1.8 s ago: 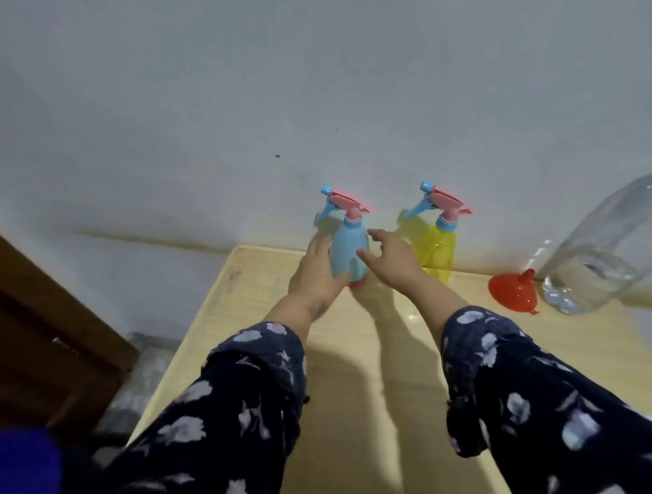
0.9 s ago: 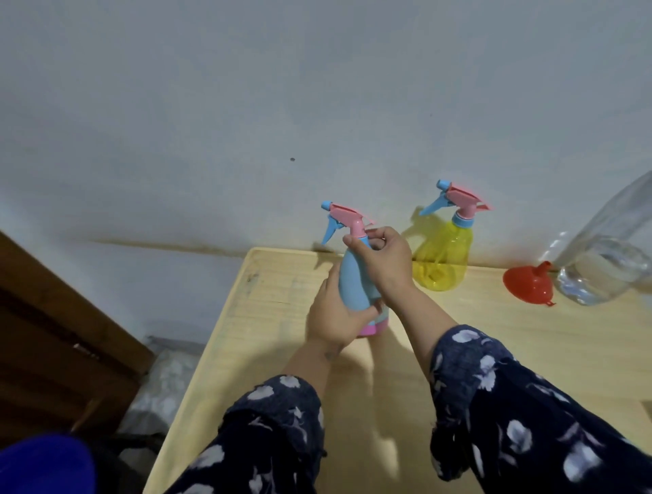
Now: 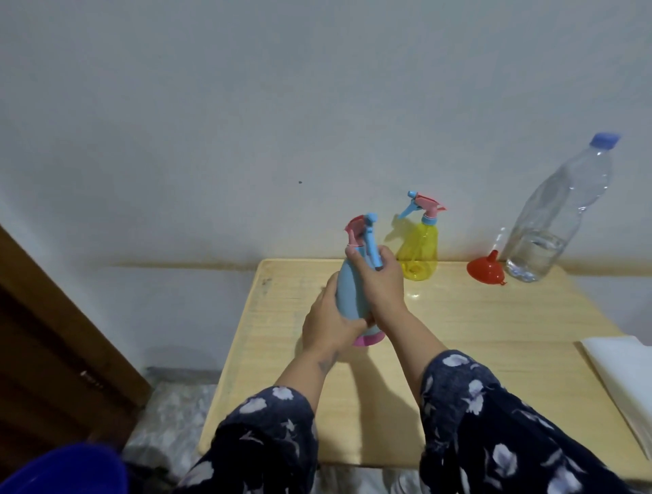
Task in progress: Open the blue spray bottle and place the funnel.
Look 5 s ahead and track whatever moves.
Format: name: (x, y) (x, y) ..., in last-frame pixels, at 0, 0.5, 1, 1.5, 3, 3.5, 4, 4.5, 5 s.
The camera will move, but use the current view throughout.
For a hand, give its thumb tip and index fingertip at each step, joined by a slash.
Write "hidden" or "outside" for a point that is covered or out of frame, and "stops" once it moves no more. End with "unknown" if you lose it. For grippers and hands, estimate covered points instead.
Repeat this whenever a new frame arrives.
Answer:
blue spray bottle body: (354, 295) (357, 310) (381, 326) (385, 342) (377, 347) (378, 348) (381, 345) stops
pink and blue spray head with tube: (360, 230) (365, 247) (379, 264) (437, 235) (448, 352) stops
red funnel: (487, 269) (487, 269) (487, 269) (487, 269) (487, 269) (485, 265) (474, 280) (455, 305) (429, 290)
left hand: (381, 317)/(354, 274) (378, 333)/(348, 285) (400, 344)/(371, 305) (400, 370)/(376, 319) (412, 358)/(376, 327) (417, 357)/(373, 326) (413, 360)/(378, 325) (410, 362)/(366, 325) (416, 362)/(371, 325)
right hand: (348, 246)/(357, 254) (359, 263)/(356, 271) (377, 281)/(391, 271) (436, 250)/(445, 244) (489, 286)/(499, 275) (475, 268)/(495, 260) (464, 286)/(483, 267) (446, 307)/(462, 282) (416, 295)/(425, 259)

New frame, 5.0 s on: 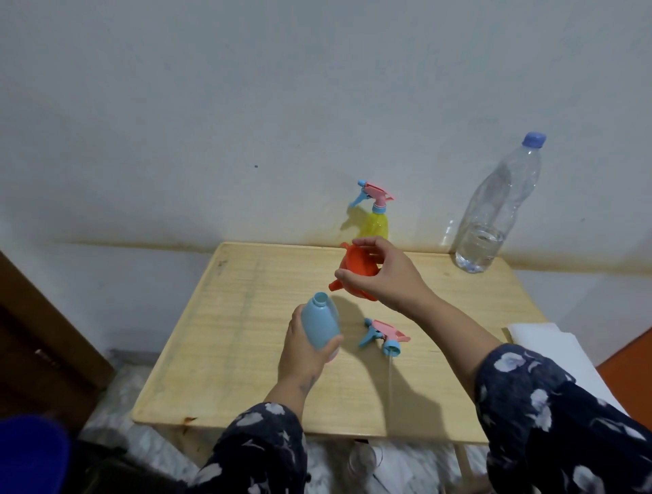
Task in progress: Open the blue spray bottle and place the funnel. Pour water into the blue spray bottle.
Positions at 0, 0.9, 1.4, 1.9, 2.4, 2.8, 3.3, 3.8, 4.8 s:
red funnel: (357, 270) (318, 280) stops
clear plastic water bottle: (497, 207) (497, 207) (497, 207) (497, 207) (503, 198) (506, 205) (507, 267) (510, 302) (519, 311)
blue bottle cap: (534, 141) (534, 141) (534, 141) (534, 141) (537, 139) (544, 138) (560, 185) (568, 223) (572, 225)
left hand: (346, 339)/(310, 304) (326, 359)/(297, 305) (315, 245)/(329, 235) (452, 246)/(450, 224) (505, 240)/(476, 214) (499, 251)/(469, 218) (493, 323)/(459, 274) (509, 351)/(452, 282) (564, 301)/(510, 229)
right hand: (337, 272)/(353, 240) (294, 284)/(311, 252) (407, 270)/(409, 258) (505, 255)/(514, 234) (489, 215)/(508, 198) (492, 221)/(510, 203) (486, 285)/(514, 258) (493, 319)/(511, 285) (525, 214)/(580, 232)

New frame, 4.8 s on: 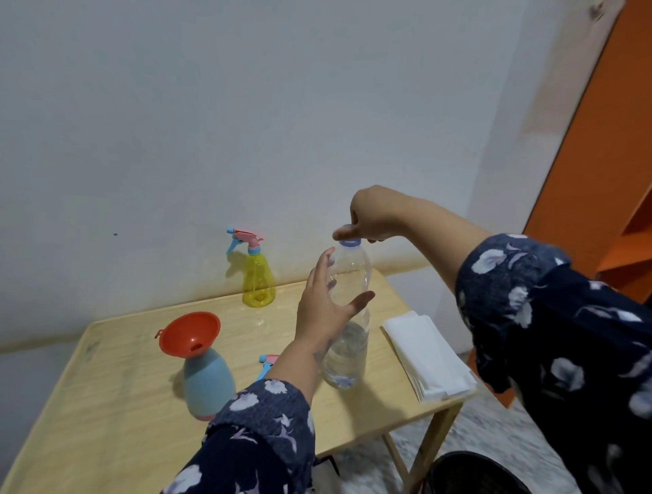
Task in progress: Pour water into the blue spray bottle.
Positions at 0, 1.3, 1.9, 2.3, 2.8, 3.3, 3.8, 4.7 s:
clear plastic water bottle: (347, 309) (354, 301) (344, 306) (311, 339) (313, 359) (306, 364) stops
left hand: (376, 291)/(334, 247) (373, 290)/(333, 247) (270, 370)/(261, 355) (214, 388)/(174, 374) (219, 376)/(192, 357) stops
right hand: (332, 234)/(371, 239) (372, 355)/(370, 324) (324, 318)/(364, 258) (289, 347)/(275, 264) (286, 365)/(252, 291) (281, 372)/(239, 303) (280, 374)/(235, 306) (284, 366)/(238, 298)

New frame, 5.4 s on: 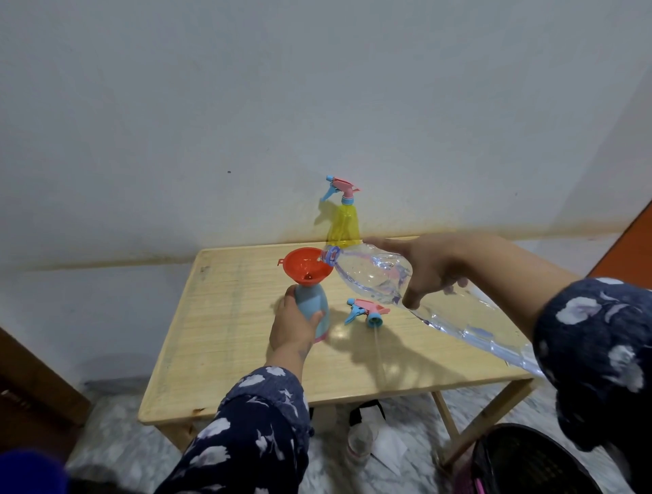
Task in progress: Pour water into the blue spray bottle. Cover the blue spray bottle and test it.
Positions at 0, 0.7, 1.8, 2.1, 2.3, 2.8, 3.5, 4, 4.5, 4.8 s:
pink and blue spray head with tube: (369, 308) (369, 308) (369, 308) (369, 308) (369, 308) (369, 308) (369, 308) (369, 308) (366, 306) (355, 267)
red funnel: (308, 265) (308, 265) (308, 265) (308, 265) (308, 265) (308, 265) (402, 284) (398, 285) (394, 290) (394, 290)
clear plastic water bottle: (438, 299) (431, 308) (458, 228) (460, 227) (457, 222) stops
right hand: (411, 302)/(364, 235) (398, 312)/(364, 237) (432, 231)/(493, 200) (424, 238)/(491, 201) (414, 259)/(463, 235) (289, 286)/(333, 251) (384, 278)/(413, 284) (393, 286)/(417, 293) (370, 314)/(373, 320) (354, 279)/(368, 278)

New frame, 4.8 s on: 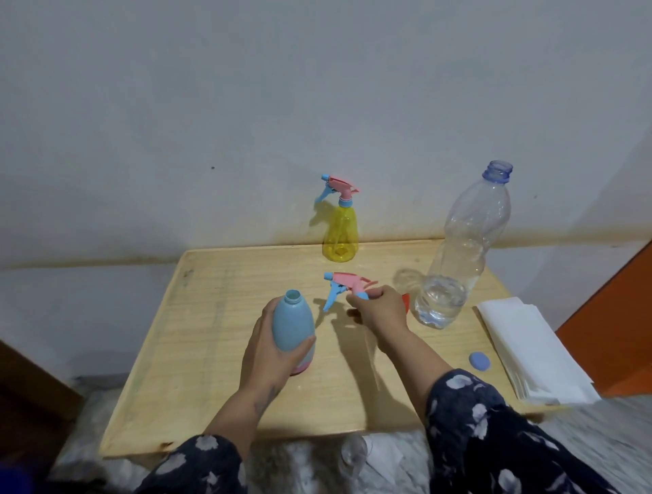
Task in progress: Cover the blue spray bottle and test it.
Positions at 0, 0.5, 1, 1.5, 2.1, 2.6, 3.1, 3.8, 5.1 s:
blue spray bottle body: (293, 328) (315, 344) (323, 332) (321, 276) (318, 277) (322, 276) (326, 279) (344, 278) (389, 481)
pink and blue spray head with tube: (348, 283) (353, 163) (355, 146) (327, 186) (323, 183) (339, 194) (338, 199) (352, 198) (381, 374)
left hand: (316, 339)/(286, 300) (336, 357)/(315, 303) (348, 342)/(325, 286) (347, 281)/(324, 235) (341, 279)/(323, 226) (347, 278)/(324, 233) (352, 280)/(322, 232) (373, 283)/(336, 243) (249, 368)/(250, 371)
right hand: (347, 297)/(363, 297) (342, 190)/(361, 189) (343, 176)/(366, 175) (317, 215)/(342, 216) (315, 217)/(331, 196) (306, 212)/(334, 174) (326, 218)/(328, 174) (337, 219)/(342, 182) (367, 357)/(363, 351)

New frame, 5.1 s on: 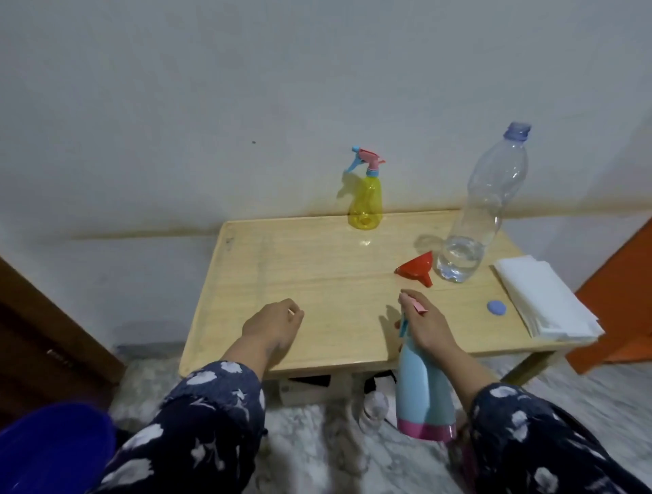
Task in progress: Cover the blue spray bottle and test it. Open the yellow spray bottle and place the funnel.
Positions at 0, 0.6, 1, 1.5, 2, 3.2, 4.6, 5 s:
blue spray bottle body: (424, 390) (400, 411) (344, 423) (365, 397) (317, 309) (310, 202) stops
pink and blue spray head with tube: (415, 308) (381, 321) (312, 336) (354, 312) (322, 233) (305, 171) stops
yellow spray bottle: (367, 200) (367, 200) (367, 200) (367, 200) (367, 200) (367, 200) (361, 181) (338, 200)
left hand: (300, 308)/(299, 313) (278, 313)/(280, 319) (257, 320)/(258, 326) (260, 322)/(263, 327) (328, 337)/(321, 296) (318, 219)/(298, 205) (373, 203)/(350, 191) (355, 211)/(335, 205)
right hand: (402, 294)/(397, 293) (366, 304)/(363, 307) (296, 324)/(294, 325) (341, 296)/(341, 299) (305, 218)/(306, 213) (305, 208)/(315, 192) (354, 166)/(365, 166) (323, 175)/(340, 173)

